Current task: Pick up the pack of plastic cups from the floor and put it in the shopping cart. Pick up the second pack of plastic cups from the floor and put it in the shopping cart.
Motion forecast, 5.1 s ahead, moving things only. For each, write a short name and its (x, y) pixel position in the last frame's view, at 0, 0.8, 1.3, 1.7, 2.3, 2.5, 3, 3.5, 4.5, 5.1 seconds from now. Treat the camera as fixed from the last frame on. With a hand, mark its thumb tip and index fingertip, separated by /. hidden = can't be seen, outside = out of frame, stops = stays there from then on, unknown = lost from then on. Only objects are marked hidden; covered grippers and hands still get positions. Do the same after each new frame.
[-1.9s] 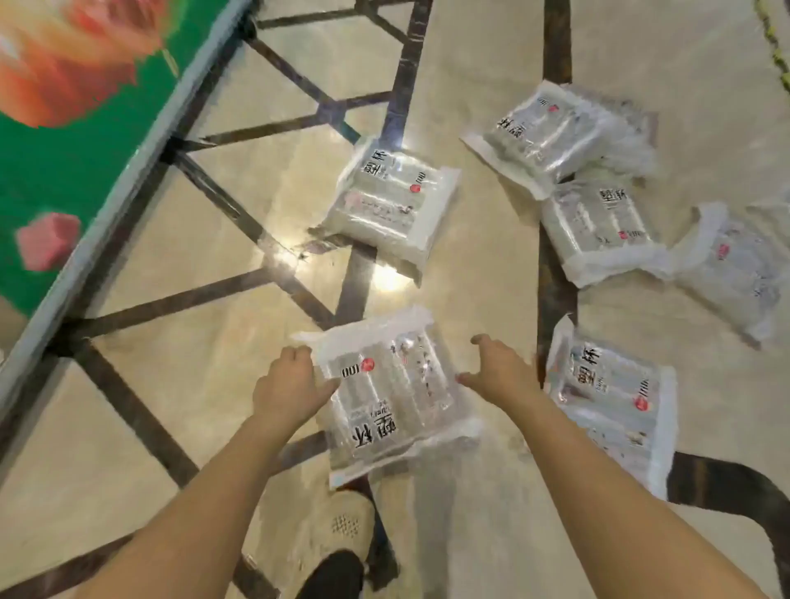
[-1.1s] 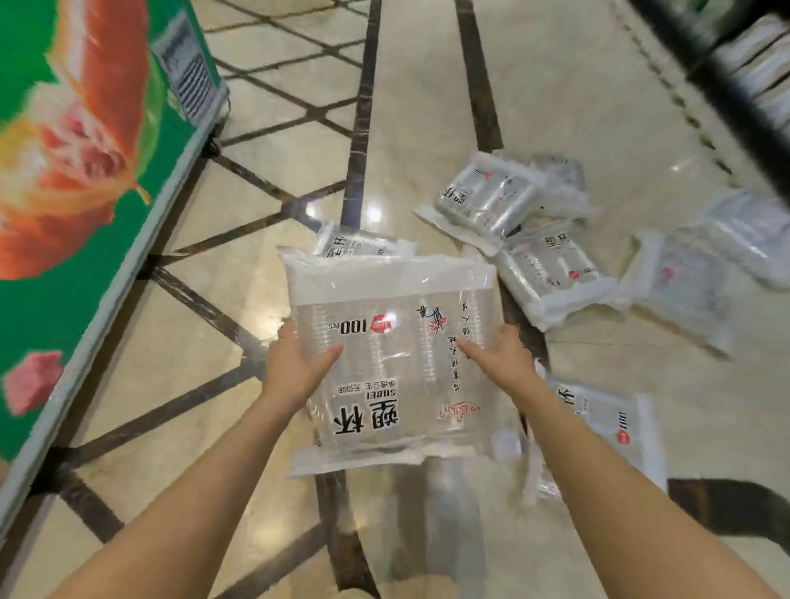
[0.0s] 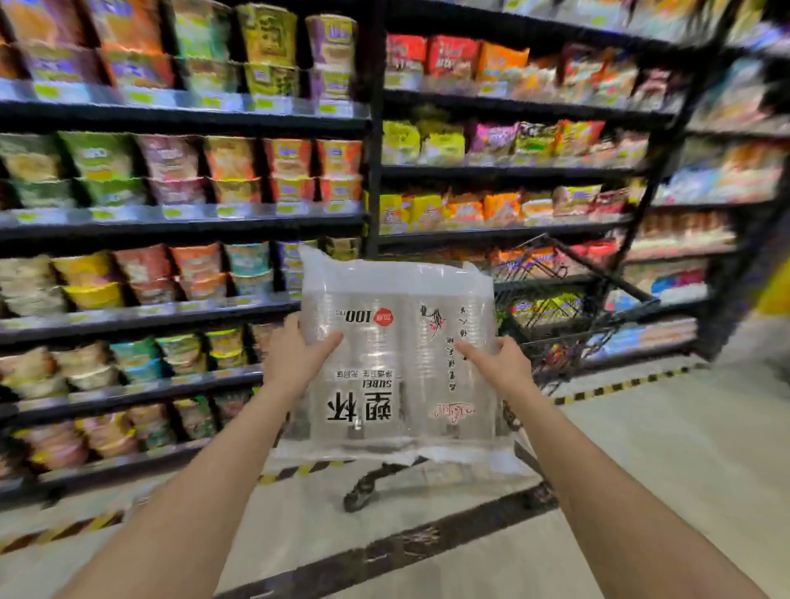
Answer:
clear pack of plastic cups: (397, 361) (463, 280) (460, 355) (457, 363) (454, 358) (454, 358) hidden hidden hidden hidden
left hand: (342, 332)/(310, 321) (457, 266)/(446, 260) (459, 336)/(453, 332) (455, 350)/(450, 343) (450, 286)/(453, 275) (419, 246)/(418, 232) (201, 373)/(167, 343) unknown
right hand: (453, 337)/(484, 343) (485, 301)/(498, 325) (468, 371)/(468, 397) (463, 380)/(464, 387) (484, 298)/(496, 283) (476, 260)/(483, 241) (303, 297)/(284, 268) outside unknown

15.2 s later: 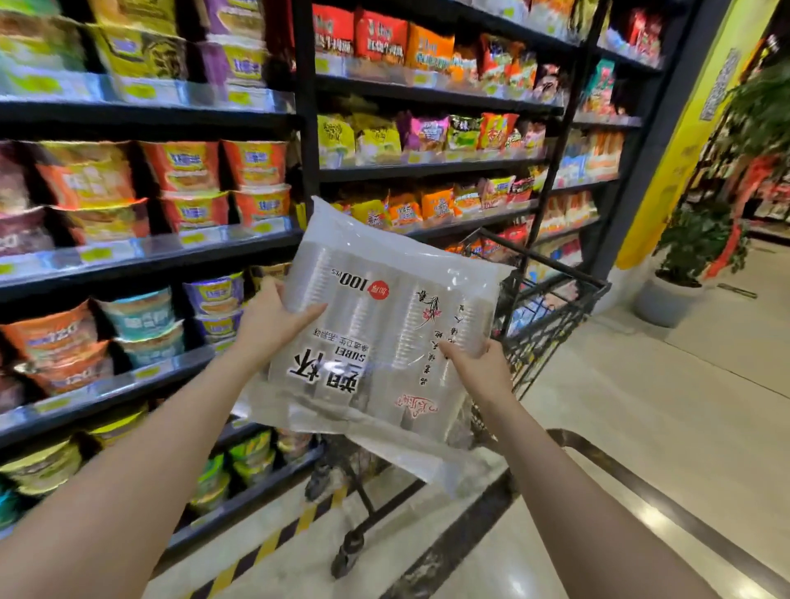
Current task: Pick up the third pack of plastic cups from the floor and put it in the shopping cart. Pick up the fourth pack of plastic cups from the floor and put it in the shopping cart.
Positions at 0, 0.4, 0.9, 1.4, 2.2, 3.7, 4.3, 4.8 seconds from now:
clear pack of plastic cups: (377, 343) (406, 299) (429, 346) (429, 356) (441, 323) stops
left hand: (326, 302)/(288, 288) (381, 270)/(365, 263) (420, 316)/(411, 314) (425, 328)/(418, 327) (396, 281)/(402, 263) unknown
right hand: (436, 340)/(470, 339) (441, 303)/(462, 315) (453, 346)/(472, 371) (455, 356)/(471, 377) (459, 285)/(470, 266) unknown

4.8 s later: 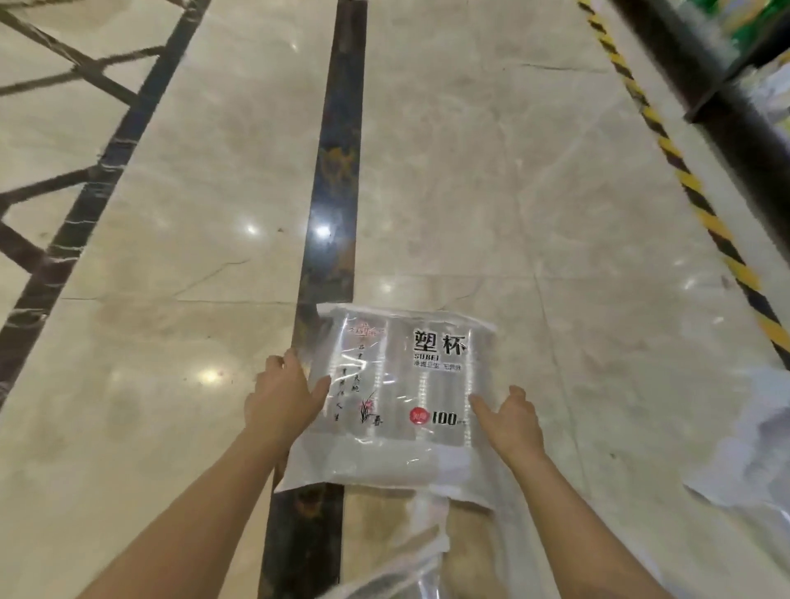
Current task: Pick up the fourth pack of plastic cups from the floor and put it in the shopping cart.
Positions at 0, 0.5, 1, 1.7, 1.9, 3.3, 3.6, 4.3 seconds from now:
clear pack of plastic cups: (395, 401) (409, 382) hidden hidden hidden hidden hidden hidden
left hand: (327, 375)/(293, 355) (352, 360)/(314, 355) unknown
right hand: (469, 394)/(510, 389) (487, 378)/(513, 385) unknown

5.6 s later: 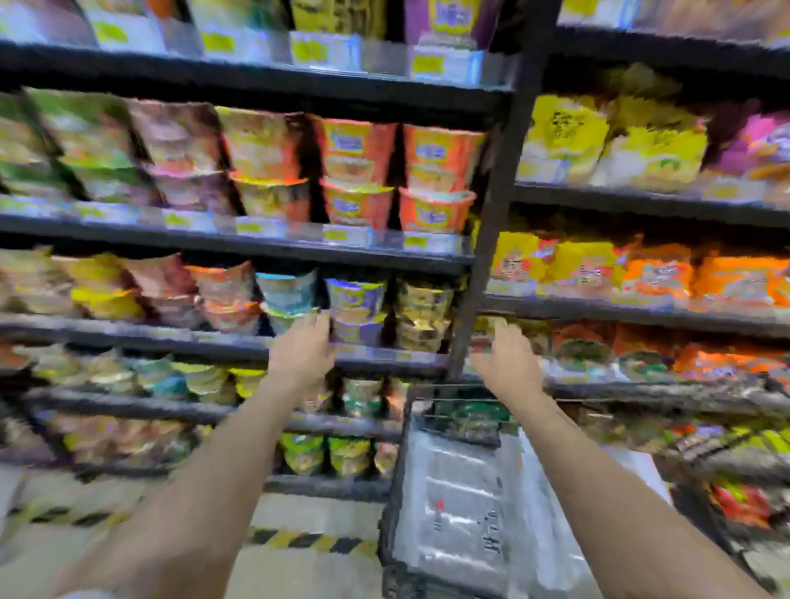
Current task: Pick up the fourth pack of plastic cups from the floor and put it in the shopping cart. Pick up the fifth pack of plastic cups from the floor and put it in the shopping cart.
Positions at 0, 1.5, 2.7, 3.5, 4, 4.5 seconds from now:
clear pack of plastic cups: hidden outside hidden (418, 418) (496, 439) (465, 473)
left hand: (336, 344)/(324, 315) outside unknown
right hand: (473, 355)/(494, 327) outside unknown

